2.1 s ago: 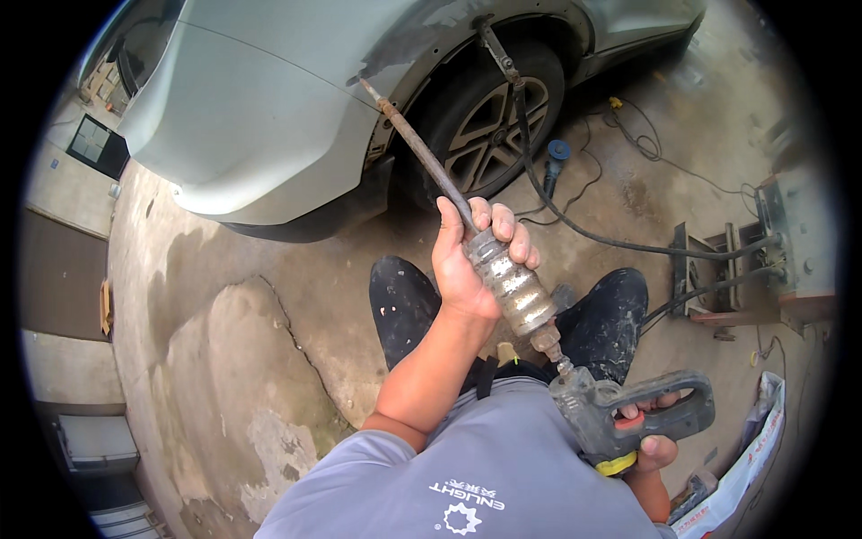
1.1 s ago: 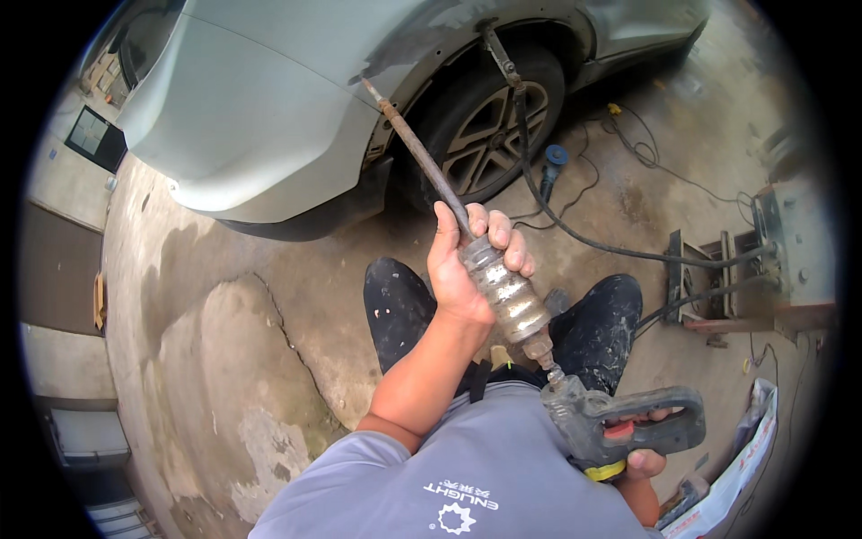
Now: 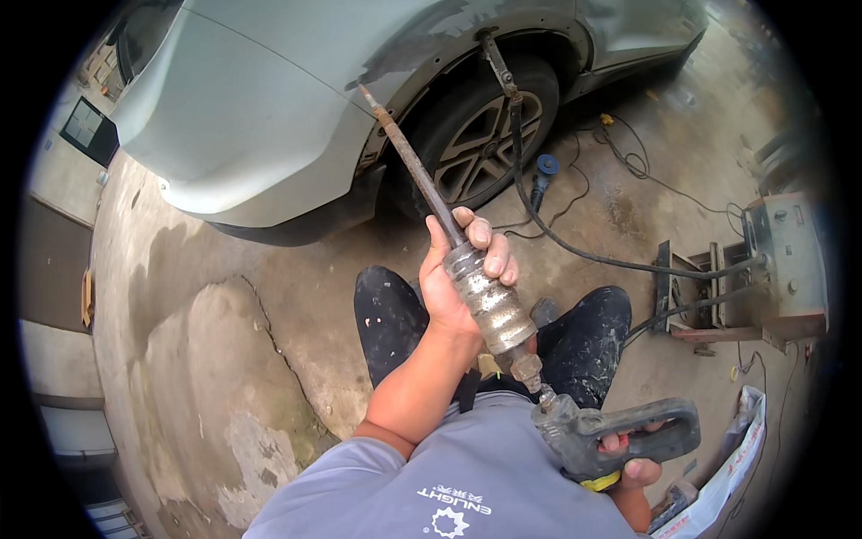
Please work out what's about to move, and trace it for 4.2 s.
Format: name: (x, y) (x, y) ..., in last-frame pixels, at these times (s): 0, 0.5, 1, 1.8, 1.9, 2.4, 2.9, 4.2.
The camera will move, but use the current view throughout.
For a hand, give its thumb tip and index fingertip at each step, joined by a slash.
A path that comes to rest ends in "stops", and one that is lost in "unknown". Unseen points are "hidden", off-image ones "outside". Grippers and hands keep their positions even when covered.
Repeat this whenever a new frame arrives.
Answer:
metal slide hammer dent puller: (462, 261) (463, 260) (464, 260) (464, 256) (463, 259) (460, 258) (548, 227) (456, 296)
grey welding gun with red trigger: (605, 437) (596, 434) (598, 435) (602, 437) (599, 438) (593, 430) (604, 415) (525, 323)
left hand: (430, 220)/(462, 220) (427, 218)/(459, 223) (429, 219)/(460, 225) (424, 218)/(460, 217) (423, 219)/(459, 218) (425, 217)/(460, 221) (528, 182)/(550, 201) (456, 272)/(460, 287)
right hand: (628, 474)/(652, 412) (617, 473)/(642, 416) (621, 470)/(643, 412) (625, 470)/(647, 412) (623, 469)/(645, 414) (620, 465)/(646, 414) (633, 450)/(655, 411) (536, 296)/(558, 276)

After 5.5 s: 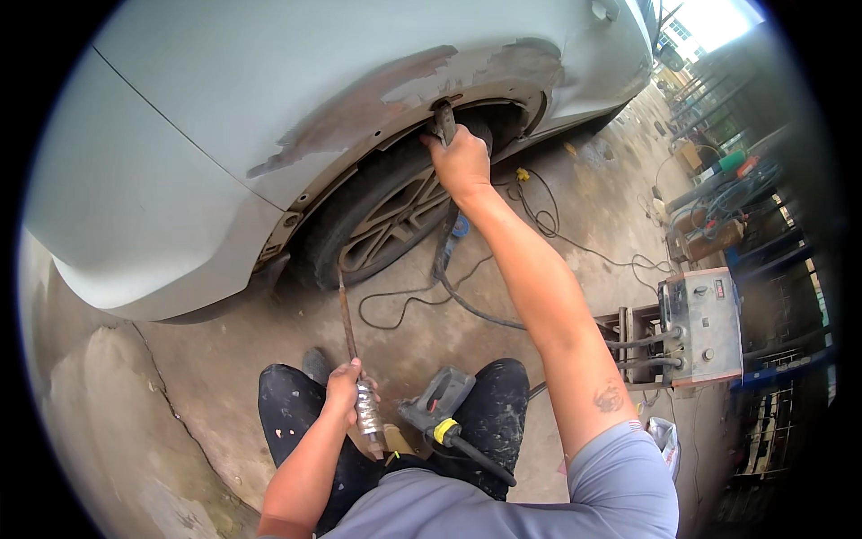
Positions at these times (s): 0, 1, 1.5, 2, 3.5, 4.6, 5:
metal slide hammer dent puller: (361, 385) (376, 379) (372, 381) (371, 382) (365, 410) (373, 427) (372, 427)
grey welding gun with red trigger: (436, 403) (436, 403) (436, 403) (436, 403) (413, 438) (516, 511) (514, 515)
metal ground clamp with black cable: (447, 129) (460, 144) (446, 131) (452, 125) (464, 147) stops
left hand: (356, 358)/(361, 372) (372, 354)/(376, 366) (366, 355)/(371, 368) (366, 356)/(371, 369) (353, 373)/(365, 388) (337, 385)/(371, 404) (338, 385)/(371, 404)
right hand: (424, 137)/(447, 141) (443, 200)/(476, 174) (427, 147)/(444, 143) (446, 140)/(456, 134) (437, 473)/(428, 450) outside/(564, 520) outside/(560, 523)

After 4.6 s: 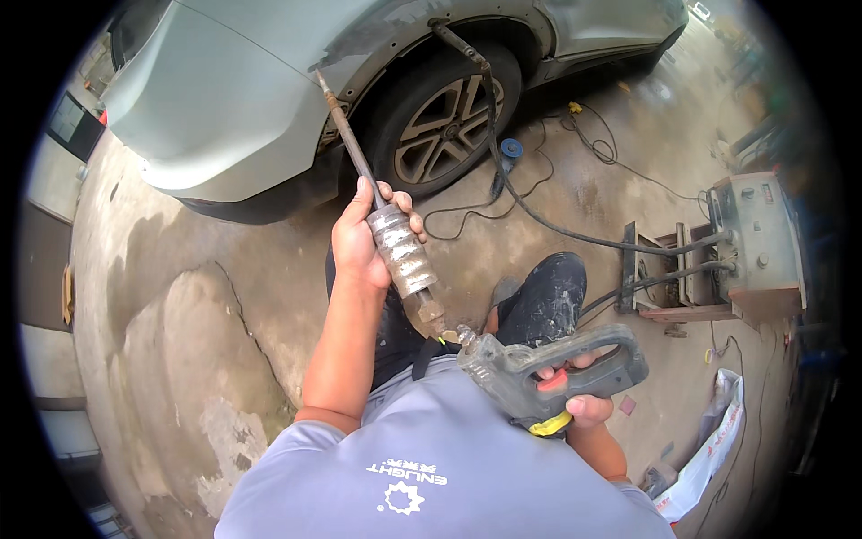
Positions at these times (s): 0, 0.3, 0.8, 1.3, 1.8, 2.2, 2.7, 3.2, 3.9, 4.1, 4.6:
metal slide hammer dent puller: (387, 220) (385, 219) (384, 220) (385, 209) (394, 205) (399, 204) (384, 179) (394, 190) (407, 232) (394, 235) (392, 233)
left hand: (359, 179)/(383, 193) (360, 179)/(383, 193) (357, 180)/(382, 192) (362, 172)/(385, 186) (367, 170)/(393, 183) (368, 169)/(395, 180) (350, 140)/(389, 151) (356, 155)/(398, 159) (386, 188)/(404, 207) (368, 193)/(395, 209) (364, 189)/(392, 209)
right hand: (574, 407)/(578, 355) (574, 414)/(573, 359) (572, 415)/(566, 361) (559, 410)/(561, 371) (558, 408)/(578, 367) (561, 412)/(580, 382) (557, 415)/(577, 367) (574, 418)/(590, 369) (566, 408)/(579, 366) stops

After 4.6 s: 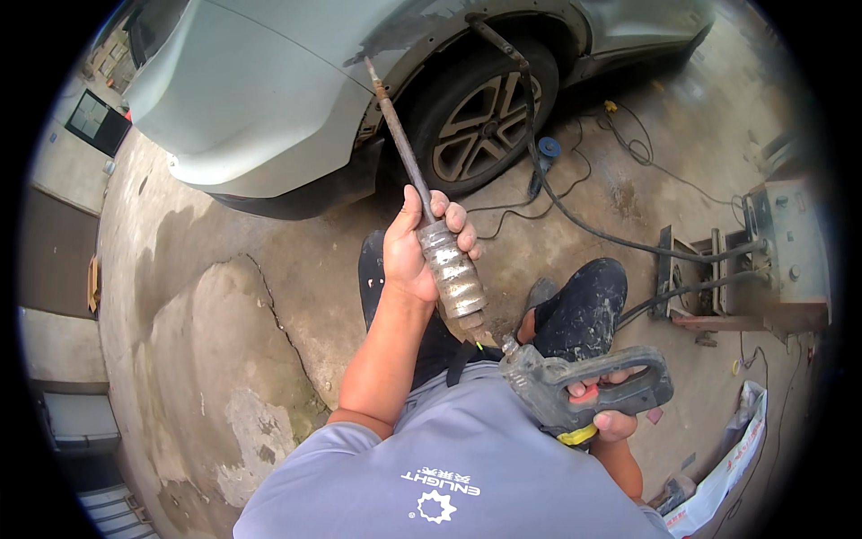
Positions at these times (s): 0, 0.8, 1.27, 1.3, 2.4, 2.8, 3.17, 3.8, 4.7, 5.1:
metal slide hammer dent puller: (435, 236) (453, 216) (457, 221) (458, 219) (463, 218) (444, 233) (446, 243) (405, 307) (394, 284) (412, 263)
grey welding gun with red trigger: (576, 387) (582, 385) (581, 384) (582, 384) (580, 385) (580, 387) (574, 381) (552, 312) stops
left hand: (406, 189)/(436, 211) (422, 173)/(451, 193) (423, 176)/(456, 195) (424, 176)/(456, 194) (421, 171)/(470, 183) (415, 187)/(440, 210) (424, 193)/(442, 221) (416, 273)/(413, 297) (391, 290)/(391, 313) (411, 266)/(409, 287)
right hand: (598, 422)/(615, 375) (599, 425)/(614, 371) (604, 418)/(618, 377) (605, 418)/(617, 377) (597, 418)/(618, 368) (600, 418)/(618, 377) (589, 414)/(593, 369) (683, 210)/(683, 218) (741, 199)/(753, 193) (571, 309)/(594, 299)

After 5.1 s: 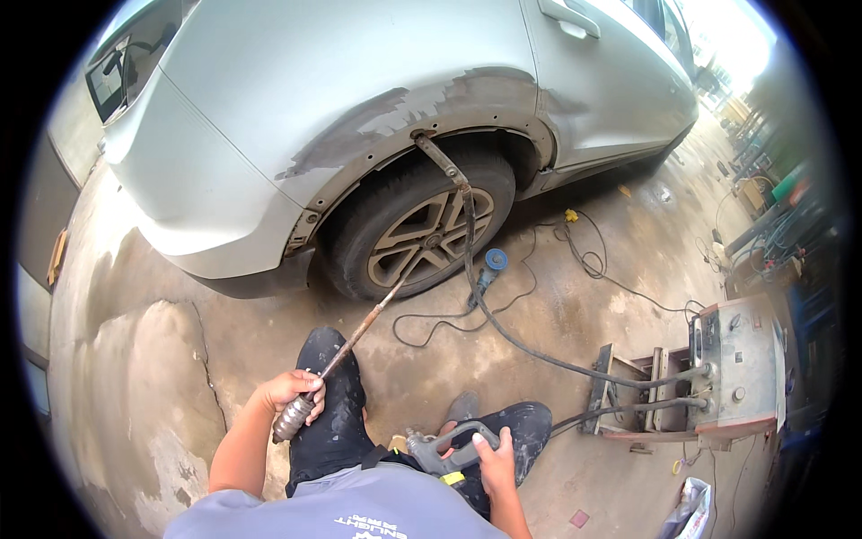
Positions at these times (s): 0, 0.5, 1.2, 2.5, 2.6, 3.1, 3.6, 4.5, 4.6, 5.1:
metal slide hammer dent puller: (321, 377) (325, 378) (351, 373) (363, 356) (364, 357) (372, 365) (372, 358) (409, 406) (398, 382) (378, 352)
grey welding gun with red trigger: (450, 451) (401, 470) outside (459, 534) (458, 530) (449, 534) outside outside outside outside
left hand: (320, 381)/(315, 399) (328, 379)/(326, 397) (335, 320)/(351, 355) (344, 309)/(363, 340) (345, 310)/(365, 341) (347, 311)/(370, 345) (347, 309)/(372, 340) (385, 348)/(416, 379) (375, 326)/(401, 355) (356, 301)/(379, 330)
right hand: (475, 440)/(506, 428) (411, 475)/(419, 460) outside outside/(498, 515) outside/(498, 520) outside/(507, 526) outside/(502, 520) outside/(518, 517) outside/(517, 514) outside/(509, 506)

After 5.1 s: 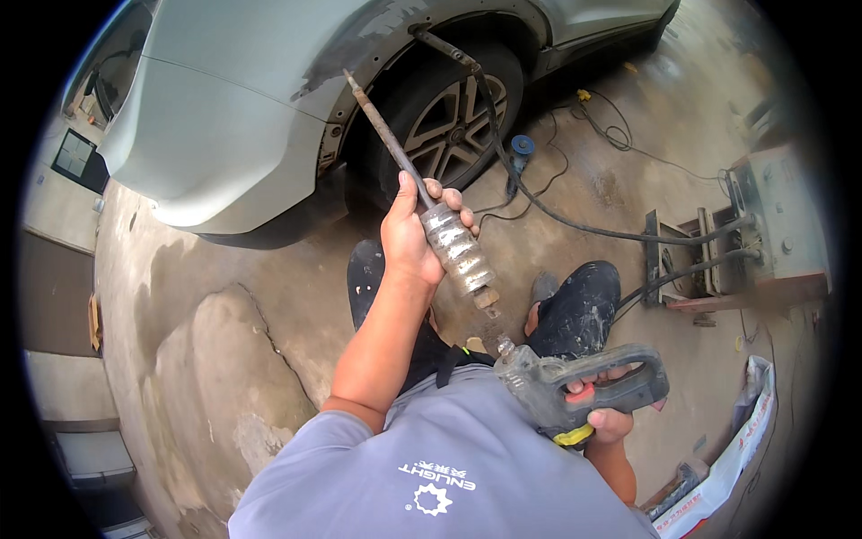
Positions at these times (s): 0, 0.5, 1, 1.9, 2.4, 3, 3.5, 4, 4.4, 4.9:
grey welding gun with red trigger: (571, 385) (568, 375) (571, 377) (573, 372) (573, 369) stops
left hand: (402, 174)/(432, 193) (401, 173)/(431, 189) (400, 172)/(432, 189) (397, 164)/(444, 175) (422, 180)/(444, 197) (421, 179)/(441, 200) (416, 172)/(436, 190) (419, 172)/(442, 191) (417, 170)/(440, 189) (403, 160)/(440, 178)
right hand: (594, 420)/(605, 353) (588, 406)/(601, 368) (590, 405)/(608, 358) (593, 403)/(607, 346) (600, 403)/(609, 350) (592, 401)/(600, 355) (590, 402)/(607, 353) (590, 394)/(610, 365) stops

